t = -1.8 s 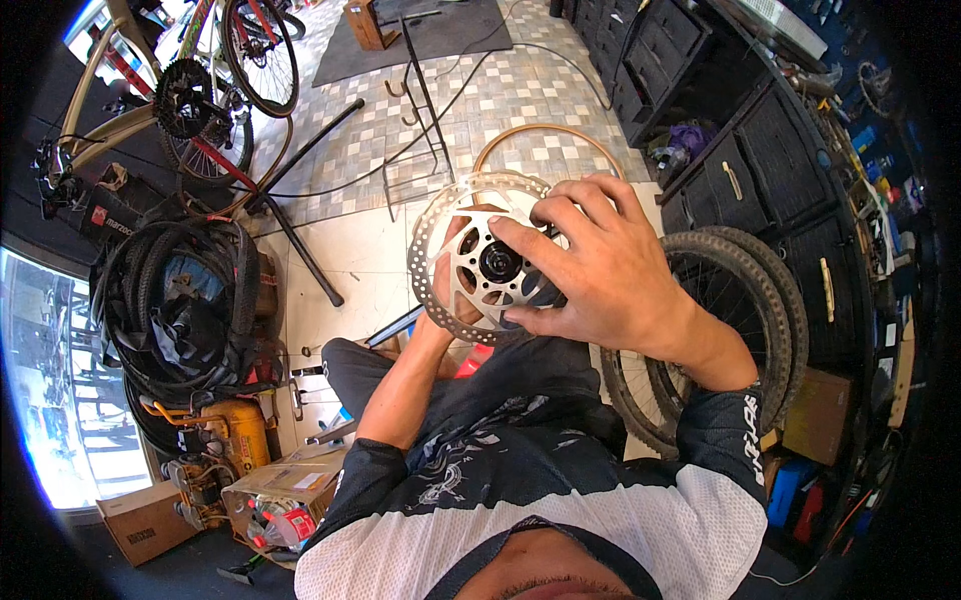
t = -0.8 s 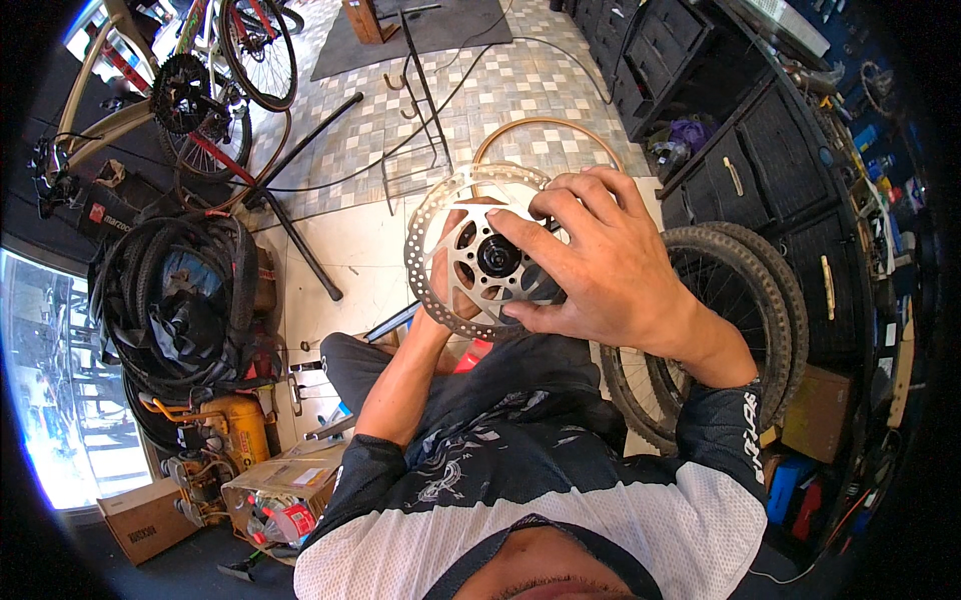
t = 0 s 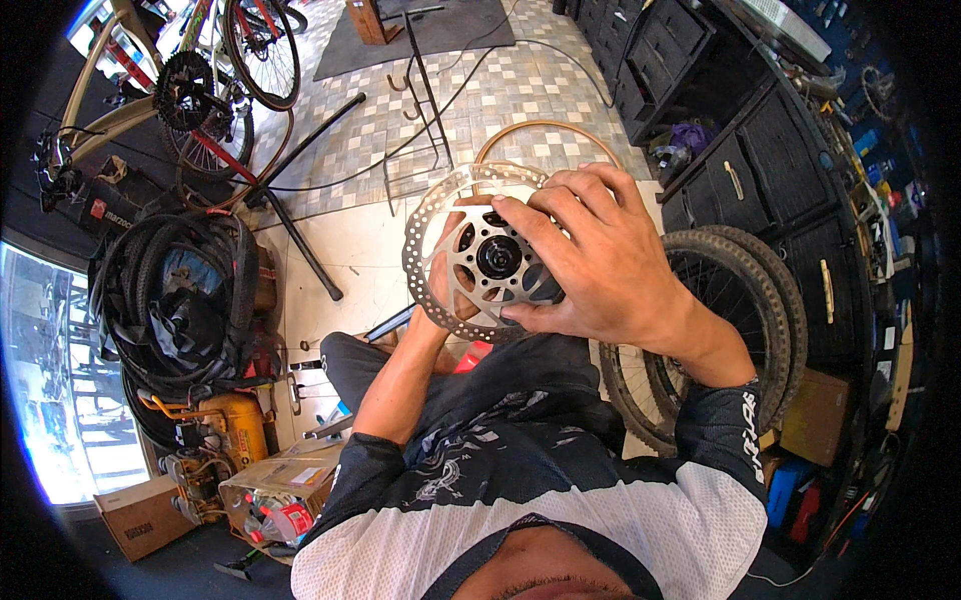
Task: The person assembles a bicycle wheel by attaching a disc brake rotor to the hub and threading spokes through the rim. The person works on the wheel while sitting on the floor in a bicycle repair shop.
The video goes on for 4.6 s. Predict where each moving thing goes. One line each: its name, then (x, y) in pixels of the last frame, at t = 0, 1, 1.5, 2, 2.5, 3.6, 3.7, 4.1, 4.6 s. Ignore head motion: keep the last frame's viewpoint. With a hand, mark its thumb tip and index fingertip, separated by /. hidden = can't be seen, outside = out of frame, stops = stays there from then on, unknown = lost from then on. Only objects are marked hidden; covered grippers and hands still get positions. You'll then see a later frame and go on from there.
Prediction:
left hand: (518, 269)/(515, 222) (511, 270)/(500, 223) (511, 273)/(485, 212) (500, 269)/(479, 207) (494, 260)/(483, 206) (502, 264)/(480, 199) (505, 265)/(482, 199) (510, 264)/(481, 201) (513, 275)/(501, 220)

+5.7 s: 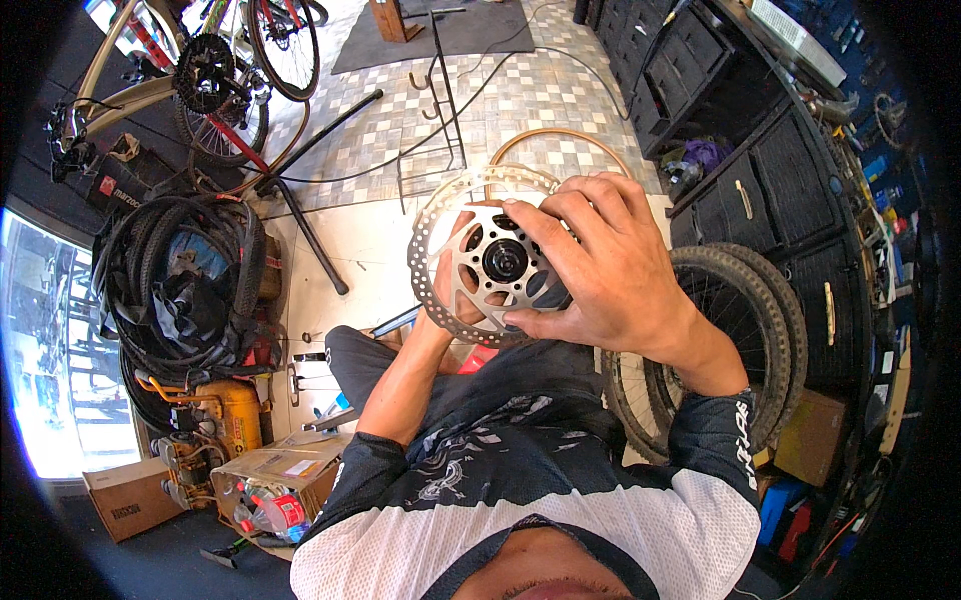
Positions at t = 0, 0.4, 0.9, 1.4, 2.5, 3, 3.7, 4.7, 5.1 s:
silver disc brake rotor: (502, 256) (501, 257) (501, 257) (501, 256) (501, 258) (504, 256) (504, 256) (668, 181) (683, 175)
black wheel hub: (505, 261) (504, 260) (504, 259) (504, 259) (502, 261) (502, 260) (503, 260) (476, 292) (508, 310)
left hand: (520, 281)/(516, 235) (524, 290)/(508, 225) (523, 283)/(516, 235) (519, 287)/(498, 217) (522, 282)/(516, 233) (522, 282)/(517, 234) (520, 290)/(498, 219) (493, 298)/(482, 278) (501, 326)/(503, 293)
right hand: (530, 304)/(523, 211) (530, 302)/(524, 212) (527, 302)/(521, 210) (527, 302)/(520, 208) (526, 302)/(521, 213) (528, 299)/(525, 211) (526, 301)/(524, 211) (723, 206)/(637, 144) (718, 196)/(662, 152)

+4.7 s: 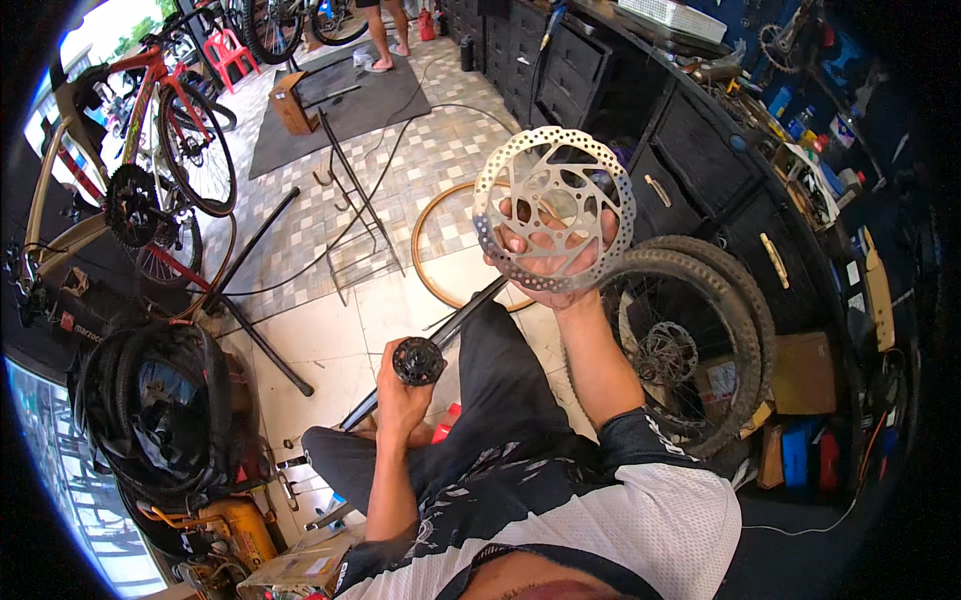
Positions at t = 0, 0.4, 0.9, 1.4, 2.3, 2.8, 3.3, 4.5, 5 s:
silver disc brake rotor: (554, 208) (574, 194) (604, 200) (486, 227) (441, 239) (421, 242) (412, 237) (416, 238) (463, 191)
black wheel hub: (417, 361) (454, 369) (449, 363) (455, 363) (437, 350) (426, 358) (422, 354) (428, 356) (409, 336)
black rim with loose spokes: (435, 345) (435, 345) (423, 350) (419, 352) (416, 337) (410, 341) (407, 339) (406, 339) (402, 332)
left hand: (435, 362)/(419, 348) (453, 385)/(444, 355) (455, 368)/(443, 354) (461, 371)/(452, 353) (443, 355)/(430, 339) (433, 362)/(421, 348) (429, 359)/(416, 344) (433, 361)/(422, 346) (415, 342)/(405, 328)
right hand: (616, 210)/(515, 184) (612, 201)/(549, 178) (626, 210)/(591, 188) (507, 225)/(473, 223) (455, 236)/(433, 239) (433, 240)/(412, 243) (423, 234)/(402, 239) (429, 234)/(407, 240) (509, 187)/(434, 186)

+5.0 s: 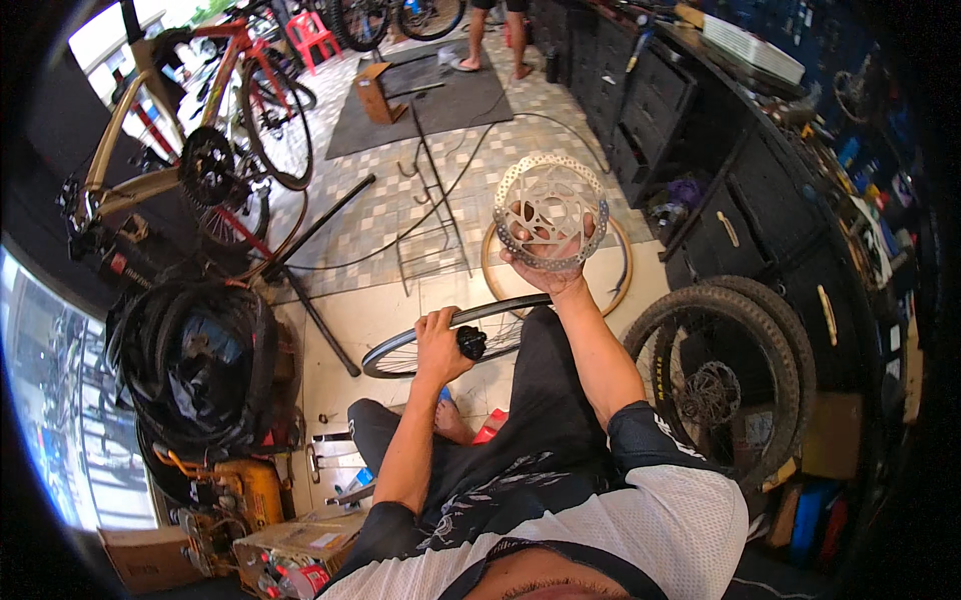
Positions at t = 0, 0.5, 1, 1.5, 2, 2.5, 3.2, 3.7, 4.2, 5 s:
silver disc brake rotor: (550, 211) (620, 214) (597, 223) (518, 264) (520, 266) (532, 251) (796, 203) hidden hidden hidden
black wheel hub: (470, 342) (473, 340) (473, 343) (457, 359) (459, 354) (480, 349) (465, 326) (465, 294) (467, 299) (404, 299)
black rim with loose spokes: (463, 337) (480, 336) (479, 342) (449, 360) (449, 360) (449, 360) (479, 338) (493, 322) (488, 323) (443, 346)
left hand: (475, 349)/(468, 334) (476, 348)/(467, 328) (487, 350)/(471, 318) (488, 366)/(465, 325) (495, 359)/(475, 339) (507, 355)/(480, 319) (488, 332)/(469, 310) (484, 300)/(471, 283) (488, 306)/(473, 290) (421, 286)/(417, 289)
right hand: (593, 215)/(523, 202) (668, 235)/(579, 200) (635, 236)/(568, 209) (539, 260)/(502, 261) (536, 262)/(505, 265) (557, 247)/(520, 252) (786, 206)/(811, 191) unknown

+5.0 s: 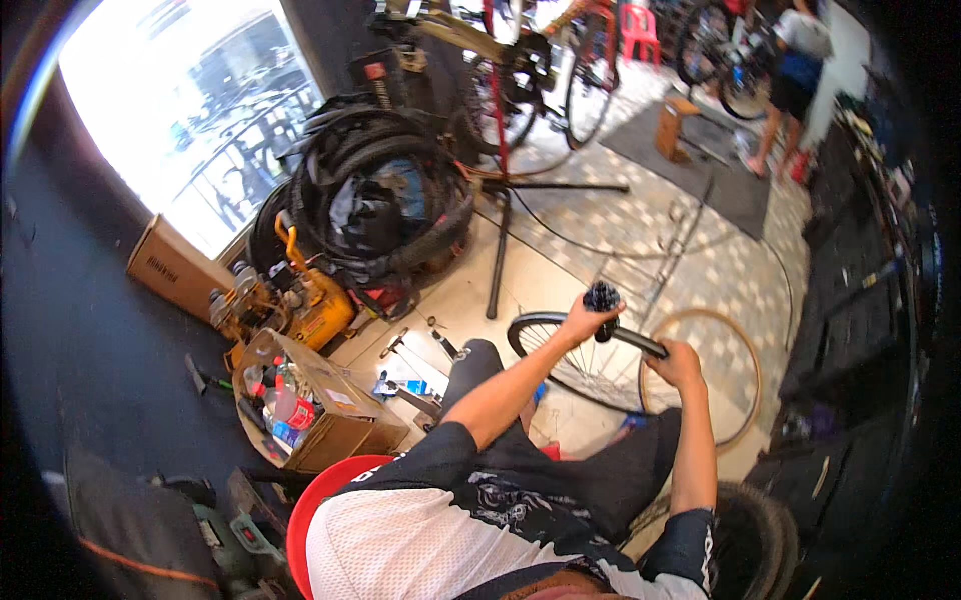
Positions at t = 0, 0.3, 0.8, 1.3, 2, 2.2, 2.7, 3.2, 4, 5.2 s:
black wheel hub: (602, 306) (558, 299) (542, 300) (507, 309) (482, 221) (446, 177) (397, 70) (486, 32) hidden (434, 236)
black rim with loose spokes: (592, 364) (596, 347) (581, 281) (583, 284) (569, 188) (552, 177) (569, 185) (640, 247) (636, 279) (644, 256)
left hand: (624, 309)/(616, 308) (578, 287)/(573, 294) (569, 294)/(566, 298) (535, 305)/(531, 297) (520, 215)/(479, 161) (491, 170)/(451, 126) (452, 90)/(420, 92) (534, 61)/(511, 52) (562, 123)/(557, 121) (464, 232)/(459, 228)
right hand: (645, 361)/(657, 350) (631, 321)/(645, 318) (622, 246)/(623, 255) (602, 207)/(600, 219) (605, 127)/(587, 127) (602, 99)/(574, 90) (638, 87)/(600, 40) (758, 157)/(700, 86) (808, 204)/(816, 193) (788, 322)/(787, 324)

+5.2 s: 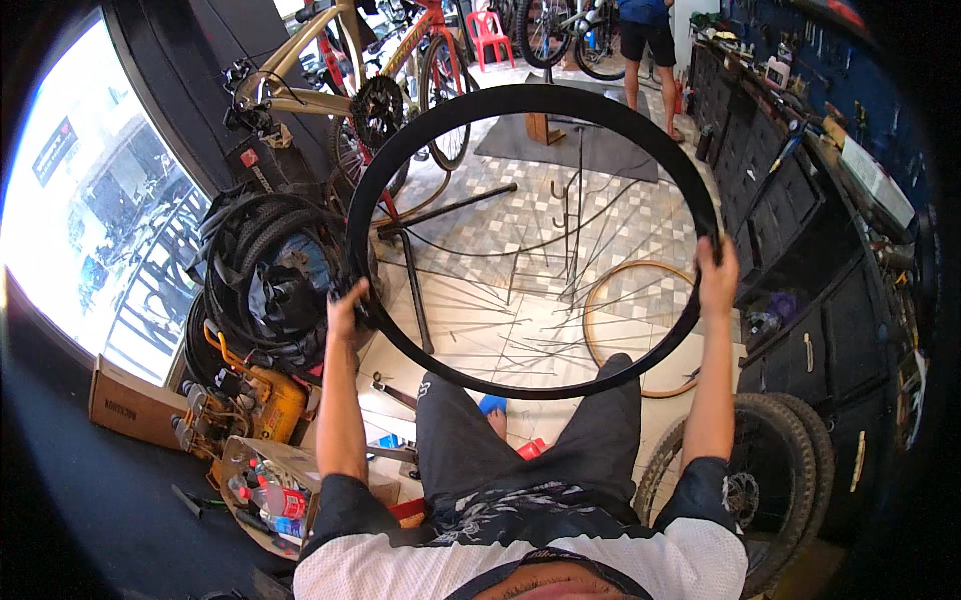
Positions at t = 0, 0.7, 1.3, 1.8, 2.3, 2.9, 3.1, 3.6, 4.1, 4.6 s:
black wheel hub: (342, 295) (374, 331) (309, 372) (258, 248) (257, 212) (284, 199) (273, 205) (270, 364) (221, 313) (331, 162)
black rim with loose spokes: (532, 242) (568, 225) (520, 296) (455, 308) (463, 289) (476, 289) (465, 288) (495, 279) (473, 309) (468, 314)
left hand: (367, 282)/(362, 280) (414, 340)/(414, 294) (354, 409)/(354, 373) (320, 272)/(301, 241) (290, 238)/(292, 200) (306, 221)/(305, 201) (299, 229)/(298, 207) (301, 378)/(285, 338) (250, 328)/(259, 312) (336, 150)/(346, 145)
right hand: (698, 241)/(699, 243) (599, 127)/(597, 67) (573, 149)/(559, 98) (437, 183)/(429, 121) (539, 128)/(547, 111) (609, 161)/(605, 166) (636, 198)/(637, 212) (661, 106)/(660, 111) (590, 130)/(596, 125) (587, 139)/(592, 132)

